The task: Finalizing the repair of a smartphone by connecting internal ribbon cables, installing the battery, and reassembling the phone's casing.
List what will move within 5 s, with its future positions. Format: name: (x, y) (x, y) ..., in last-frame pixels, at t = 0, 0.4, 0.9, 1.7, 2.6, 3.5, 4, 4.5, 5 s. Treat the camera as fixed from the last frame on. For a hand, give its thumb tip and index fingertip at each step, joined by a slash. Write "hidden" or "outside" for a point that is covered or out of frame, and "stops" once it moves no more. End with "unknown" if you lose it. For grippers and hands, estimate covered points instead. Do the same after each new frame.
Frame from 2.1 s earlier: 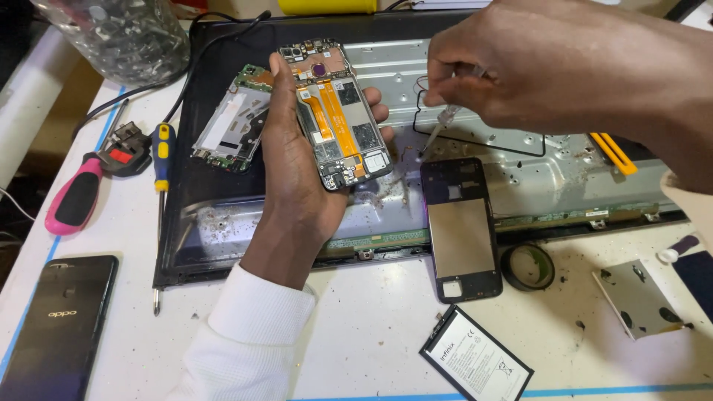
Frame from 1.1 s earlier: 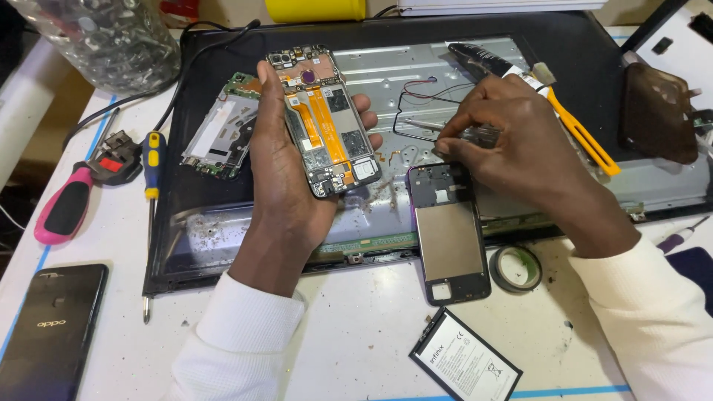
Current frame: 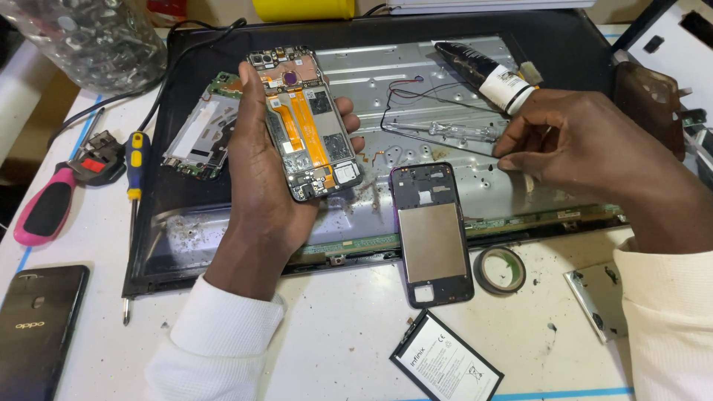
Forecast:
opened smartphone with orange ribbon cables: (305, 123) (305, 122) (307, 125) (308, 125) (319, 118) (321, 115) (327, 117) (316, 123) (322, 126)
thin black phone rim: (444, 125) (438, 127) (433, 125) hidden (399, 96) (394, 101) (394, 103) hidden hidden
left hand: (243, 71)/(317, 73) (241, 72)/(312, 69) (246, 73)/(321, 78) (249, 73)/(323, 80) (382, 141)/(353, 99) (387, 152)/(359, 92) (393, 155)/(363, 94) (339, 103)/(346, 90) (266, 80)/(353, 81)
right hand: (502, 164)/(503, 158) (539, 164)/(509, 165) (456, 158)/(454, 157) (499, 109)/(506, 107) (466, 113)/(461, 133) (466, 119)/(457, 122) (465, 118)/(464, 128) (555, 78)/(548, 55) (608, 58)/(627, 47)

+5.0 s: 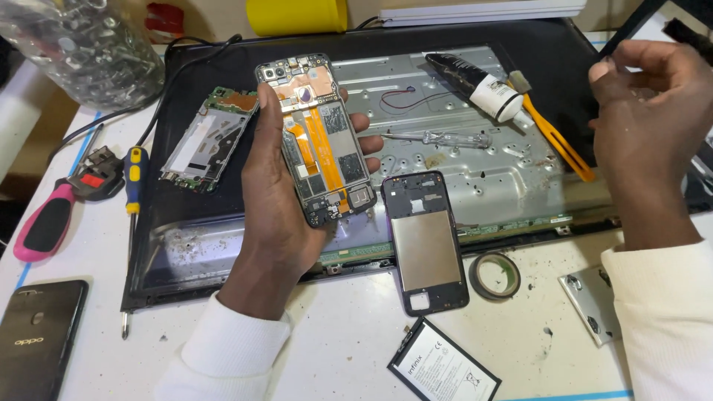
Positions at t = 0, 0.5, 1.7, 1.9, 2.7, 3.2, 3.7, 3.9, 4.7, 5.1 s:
opened smartphone with orange ribbon cables: (316, 139) (300, 133) (356, 143) (351, 146) (372, 143) (368, 150) (350, 151) (354, 151) (353, 145) (332, 143)
black-edged Infinix battery: (444, 366) (444, 366) (432, 133) (388, 160) (383, 169) (380, 171) (367, 174) (370, 171) (369, 176) (382, 171)
left hand: (261, 97)/(346, 94) (234, 93)/(325, 91) (360, 151)/(361, 112) (308, 122)/(354, 98) (321, 131)/(393, 108) (317, 135)/(388, 116) (319, 127)/(358, 105) (322, 124)/(381, 110) (318, 126)/(363, 104) (299, 120)/(327, 87)
right hand: (594, 67)/(611, 57) (537, 81)/(566, 99) (436, 146)/(447, 105) (384, 191)/(408, 136) (371, 191)/(398, 145) (366, 189)/(394, 149) (397, 205)/(391, 161) (396, 206)/(396, 159) (375, 242)/(383, 161) (400, 217)/(406, 153)

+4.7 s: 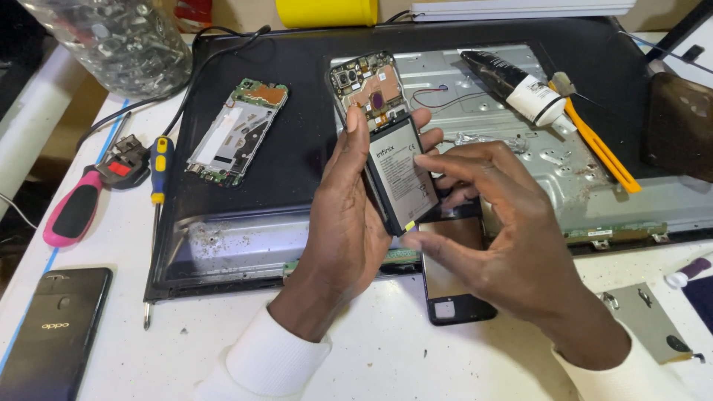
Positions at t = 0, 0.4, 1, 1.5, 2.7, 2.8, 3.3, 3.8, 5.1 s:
opened smartphone with orange ribbon cables: (385, 140) (363, 138) (345, 133) (358, 140) (435, 184) (432, 174) (423, 163) (433, 169) (438, 176)
black-edged Infinix battery: (401, 174) (414, 169) (469, 380) (485, 367) stops
silver battery with yellow tape: (646, 322) (646, 322) (646, 322) (646, 322) (571, 180) (516, 172) (498, 172) (506, 181) (513, 187)
left hand: (353, 120)/(398, 98) (333, 112)/(361, 79) (295, 92)/(362, 85) (314, 96)/(376, 92) (462, 199)/(422, 131) (484, 214)/(399, 134) (483, 205)/(436, 130) (492, 214)/(442, 136) (493, 221)/(448, 146)
right hand: (406, 242)/(417, 159) (433, 218)/(441, 151) outside/(480, 360) (630, 373)/(688, 323) (658, 141)/(644, 126) (579, 126)/(572, 125) (546, 165)/(547, 141) (531, 165)/(550, 139) (564, 151)/(547, 146)

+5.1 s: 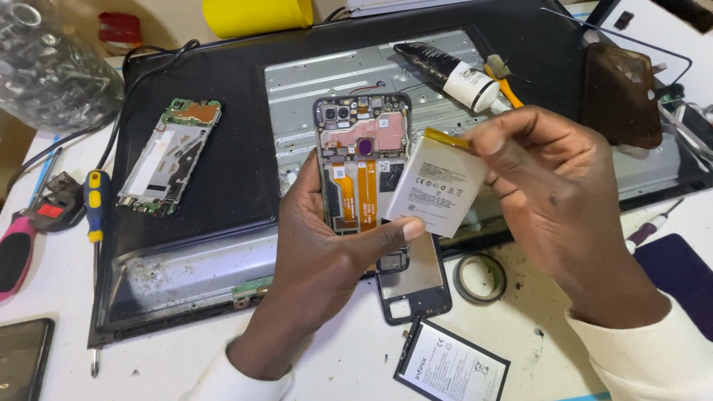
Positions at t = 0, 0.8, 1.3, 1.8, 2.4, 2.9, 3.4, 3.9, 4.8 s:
opened smartphone with orange ribbon cables: (364, 182) (338, 167) (348, 171) (360, 180) (329, 171) (325, 169) (299, 169) (361, 195) (372, 200)
silver battery with yellow tape: (439, 184) (413, 168) (423, 173) (428, 184) (413, 228) (400, 222) (401, 191) (386, 195) (378, 216)
left hand: (419, 223)/(375, 148) (399, 205)/(348, 140) (402, 205)/(360, 139) (411, 215)/(381, 174) (391, 189)/(376, 176) (382, 184)/(370, 168) (332, 153)/(336, 129) (294, 145)/(391, 124) (379, 189)/(379, 145)
right hand: (485, 141)/(473, 136) (487, 141)/(462, 123) (493, 138)/(455, 133) (464, 149)/(459, 157) (434, 183)/(443, 194) (430, 180)/(420, 178) (428, 185)/(431, 149) (415, 196)/(427, 158) (402, 204)/(413, 166)

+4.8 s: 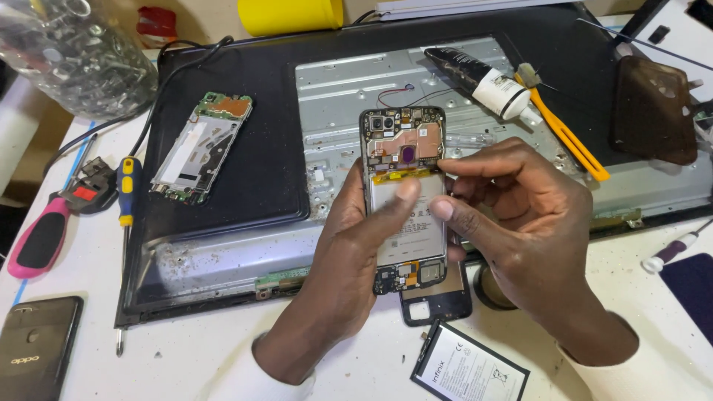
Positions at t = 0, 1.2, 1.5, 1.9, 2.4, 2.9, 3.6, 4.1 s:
opened smartphone with orange ribbon cables: (405, 200) (434, 213) (437, 206) (438, 204) (436, 203) (436, 202) (423, 203) (422, 209)
silver battery with yellow tape: (409, 217) (431, 226) (433, 223) (434, 219) (433, 217) (433, 214) (417, 216) (411, 221)
left hand: (417, 189)/(413, 147) (450, 247)/(448, 166) (448, 231)/(441, 169) (440, 237)/(444, 171) (436, 237)/(431, 165) (439, 236)/(425, 161) (438, 206)/(427, 193) (434, 211)/(414, 209)
right hand: (435, 207)/(448, 169) (471, 187)/(481, 180) (476, 183)/(479, 179) (472, 177)/(482, 174) (462, 179)/(468, 182) (459, 183)/(461, 178) (455, 182)/(467, 180) (448, 185)/(455, 180)

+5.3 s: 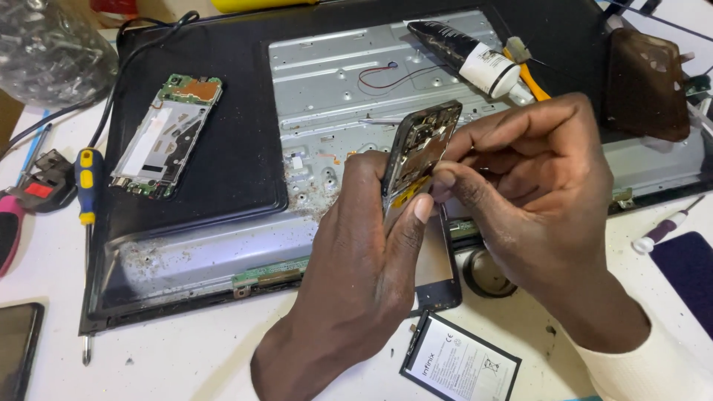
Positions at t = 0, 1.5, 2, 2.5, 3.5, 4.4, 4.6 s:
opened smartphone with orange ribbon cables: (412, 195) (382, 205) (407, 212) (413, 216) (434, 196) (454, 159) (442, 160)
silver battery with yellow tape: (400, 209) (395, 233) (401, 233) (406, 236) (425, 214) (442, 173) (431, 171)
left hand: (421, 201)/(403, 191) (402, 175)/(391, 147) (432, 196)/(369, 127) (437, 211)/(398, 155) (425, 191)/(427, 142) (436, 202)/(437, 160) (418, 183)/(431, 161)
right hand: (439, 172)/(490, 140) (428, 187)/(435, 169) (446, 184)/(468, 166) (437, 189)/(471, 173) (421, 167)/(442, 116) (471, 116)/(480, 75) (463, 131)/(469, 79)

